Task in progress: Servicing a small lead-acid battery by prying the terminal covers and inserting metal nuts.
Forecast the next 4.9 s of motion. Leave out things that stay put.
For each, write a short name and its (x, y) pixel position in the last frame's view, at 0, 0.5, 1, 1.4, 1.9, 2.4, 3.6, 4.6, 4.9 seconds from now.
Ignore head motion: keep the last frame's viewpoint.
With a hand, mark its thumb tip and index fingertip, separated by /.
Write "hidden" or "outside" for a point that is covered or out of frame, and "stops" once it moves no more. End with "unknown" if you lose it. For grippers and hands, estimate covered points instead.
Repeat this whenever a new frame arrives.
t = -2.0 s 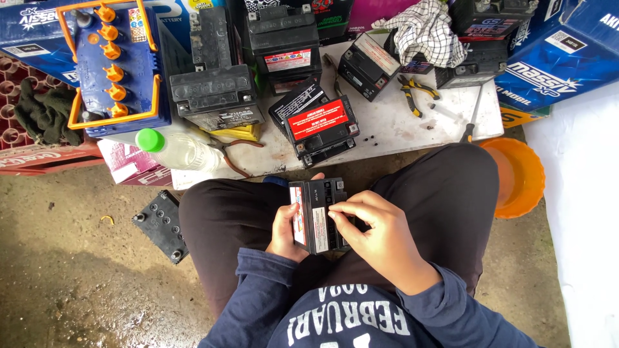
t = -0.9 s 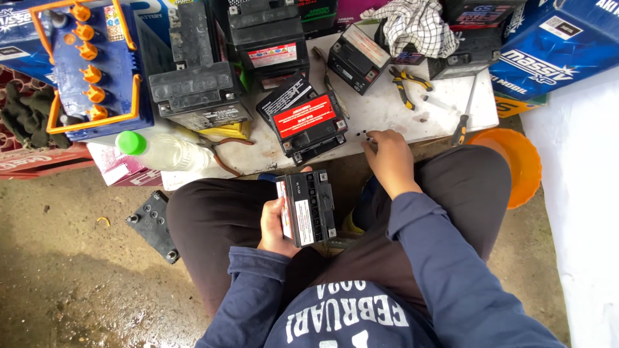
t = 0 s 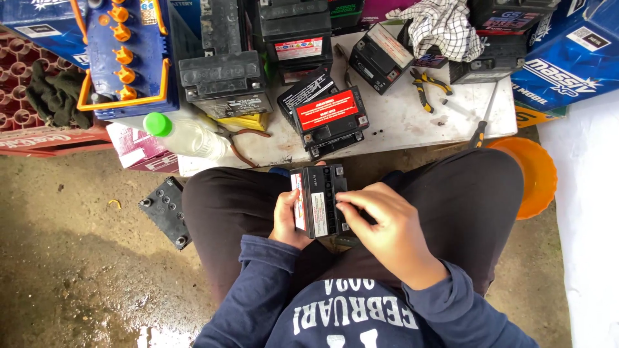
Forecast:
tiny black rubber cap: (338, 199) (327, 208) (331, 205) (330, 206) (332, 204) hidden hidden hidden hidden
tiny black rubber cap: (375, 132) (375, 132) (375, 132) (375, 132) (375, 132) (375, 132) (351, 194) (331, 210) (330, 209)
left hand: (296, 178)/(324, 173) (295, 191)/(323, 160) (298, 191)/(323, 160) (296, 190)/(323, 158) (299, 191)/(323, 159) (295, 191)/(323, 159) (294, 186)/(315, 181) (294, 176)/(316, 176) (295, 187)/(315, 167)
right hand: (343, 203)/(335, 197) (335, 209)/(332, 208) (338, 210)/(335, 204) (340, 211)/(336, 207) (340, 211)/(338, 200) (376, 166)/(370, 161) (354, 189)/(354, 188) (337, 211)/(335, 212) (340, 217)/(333, 210)

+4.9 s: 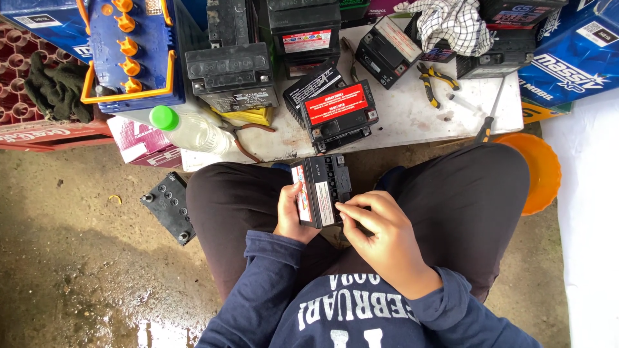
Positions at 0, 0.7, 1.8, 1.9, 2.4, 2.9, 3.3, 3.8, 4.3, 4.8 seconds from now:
tiny black rubber cap: (380, 129) (380, 129) (380, 129) (380, 129) (380, 129) (380, 129) (384, 129) (337, 197) (324, 208) (318, 206)
left hand: (299, 182)/(319, 162) (299, 184)/(321, 159) (299, 171)/(321, 172) (299, 171)/(321, 171) (297, 183)/(322, 179) (296, 182)/(316, 176) (296, 184)/(316, 175) (297, 182)/(316, 176) (294, 182)/(318, 175) (290, 181)/(311, 172)
right hand: (347, 213)/(339, 205) (346, 215)/(338, 206) (344, 203)/(342, 200) (344, 204)/(342, 201) (344, 213)/(335, 201) (390, 140)/(391, 132) (386, 133)/(387, 128) (345, 208)/(340, 205) (336, 219)/(332, 211) (341, 219)/(330, 210)

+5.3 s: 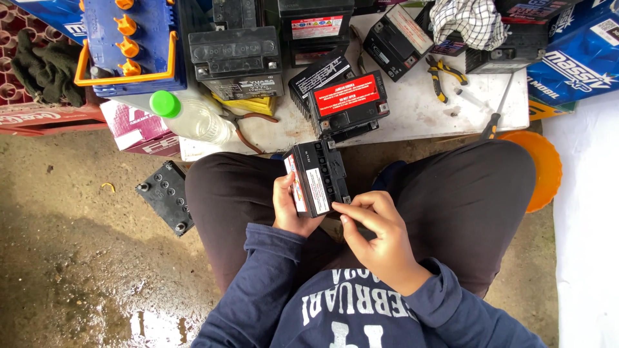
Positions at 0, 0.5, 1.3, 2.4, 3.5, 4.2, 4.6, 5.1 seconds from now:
checkered cloth: (467, 21) (467, 21) (467, 21) (467, 21) (467, 21) (467, 21) (467, 21) (457, 6)
tiny black rubber cap: (334, 205) (335, 203) (338, 206) (337, 204) (351, 205) (345, 204) hidden hidden
left hand: (292, 174)/(312, 166) (292, 174)/(315, 165) (296, 175)/(315, 170) (293, 173)/(314, 164) (300, 173)/(318, 170) (297, 173)/(314, 165) (295, 173)/(314, 164) (300, 175)/(324, 149)
right hand: (346, 216)/(336, 203) (346, 212)/(336, 200) (341, 209)/(340, 201) (348, 211)/(341, 203) (353, 208)/(347, 206) (353, 212)/(343, 206) (357, 206)/(346, 203) (454, 11)/outside

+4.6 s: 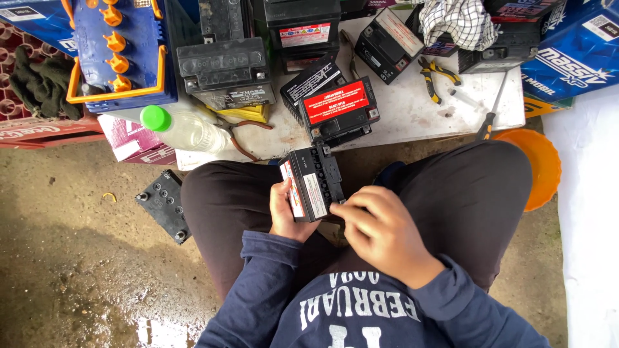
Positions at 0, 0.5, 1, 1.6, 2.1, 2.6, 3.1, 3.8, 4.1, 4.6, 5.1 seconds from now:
small black battery with white label: (311, 184) (317, 192) (321, 199) (326, 192) (325, 193) (315, 205) (314, 210) (314, 207) (315, 207) (316, 206) (318, 194)
checkered cloth: (457, 21) (445, 6) outside (401, 102) (398, 110) stops
small black battery with beige label: (389, 45) (389, 45) (389, 45) (389, 45) (389, 45) (385, 36) (384, 44) (381, 56) stops
black battery cover strip: hidden hidden hidden hidden hidden hidden hidden (344, 22) (344, 24) (343, 30) (408, 6)
left hand: (288, 180)/(308, 170) (293, 182)/(317, 154) (301, 182)/(329, 156) (304, 176)/(332, 153) (307, 176)/(333, 151) (290, 197)/(311, 187) (290, 198)/(310, 196) (289, 196)/(313, 194) (291, 196)/(313, 195) (291, 195)/(311, 196) (293, 179)/(323, 165)
right hand: (349, 213)/(337, 210) (442, 12)/outside outside (407, 120)/(411, 101) (395, 68)/(442, 18) (373, 59)/(400, 4) (370, 21)/outside (356, 35)/(352, 18) (362, 29)/(352, 22) (367, 30)/(364, 32) outside

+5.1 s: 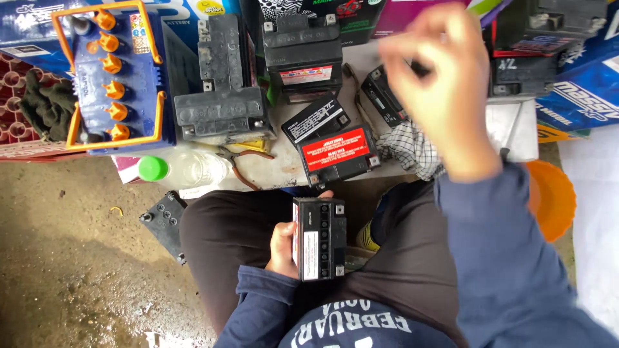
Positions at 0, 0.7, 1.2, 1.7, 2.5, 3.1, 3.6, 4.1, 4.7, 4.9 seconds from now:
small black battery with white label: (319, 238) (320, 248) (317, 245) (317, 245) (316, 236) (319, 234) (319, 242) (308, 258) (322, 264) (328, 264)
black battery cover strip: (416, 66) (329, 264) (323, 262) (323, 260) (325, 255) (321, 259) (319, 268) (307, 272) (327, 267) (333, 269)
left hand: (294, 224)/(326, 205) (294, 228)/(320, 230) (293, 226)/(316, 230) (293, 225)/(317, 226) (294, 226)/(314, 225) (293, 225)/(318, 223) (290, 224)/(316, 227) (287, 239)/(322, 239) (302, 235)/(325, 243) (308, 238)/(326, 245)
right hand: (387, 45)/(381, 47) (338, 275)/(327, 267) (333, 274)/(322, 263) (324, 283)/(317, 262) (330, 292)/(328, 277) (318, 289)/(317, 273) (317, 298)/(320, 239) (302, 305)/(327, 232) (329, 239)/(326, 204) (332, 243)/(327, 206)

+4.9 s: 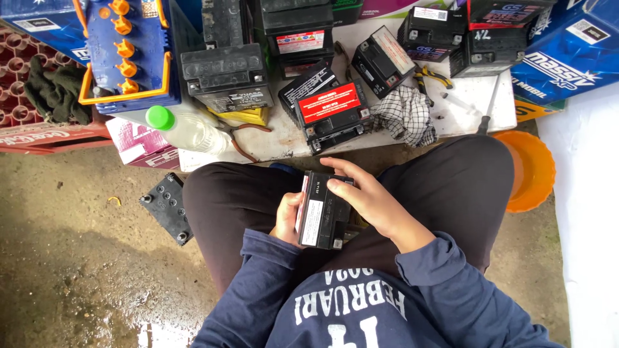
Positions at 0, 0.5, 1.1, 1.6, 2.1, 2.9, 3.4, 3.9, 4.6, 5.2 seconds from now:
small black battery with white label: (324, 210) (345, 216) (428, 173) (473, 172) (492, 169) (484, 162) (488, 160) (487, 160) (490, 161) (493, 162)
black battery cover strip: (329, 211) (352, 219) (428, 179) (472, 176) (491, 172) (485, 166) (498, 163) (495, 163) (500, 163) outside
left hand: (305, 189)/(322, 197) (340, 189)/(350, 209) (402, 174)/(399, 146) (446, 165)/(446, 140) (467, 160)/(465, 137) (481, 151)/(458, 135) (479, 160)/(460, 136) (477, 162)/(458, 135) (462, 151)/(464, 129) (462, 143)/(463, 134)
right hand: (327, 182)/(322, 156) (353, 191)/(338, 173) (459, 167)/(455, 142) (511, 171)/(508, 150) (531, 171)/(519, 154) (526, 169)/(514, 147) (528, 175)/(541, 156) (527, 178)/(541, 170) (536, 176)/(551, 168) outside

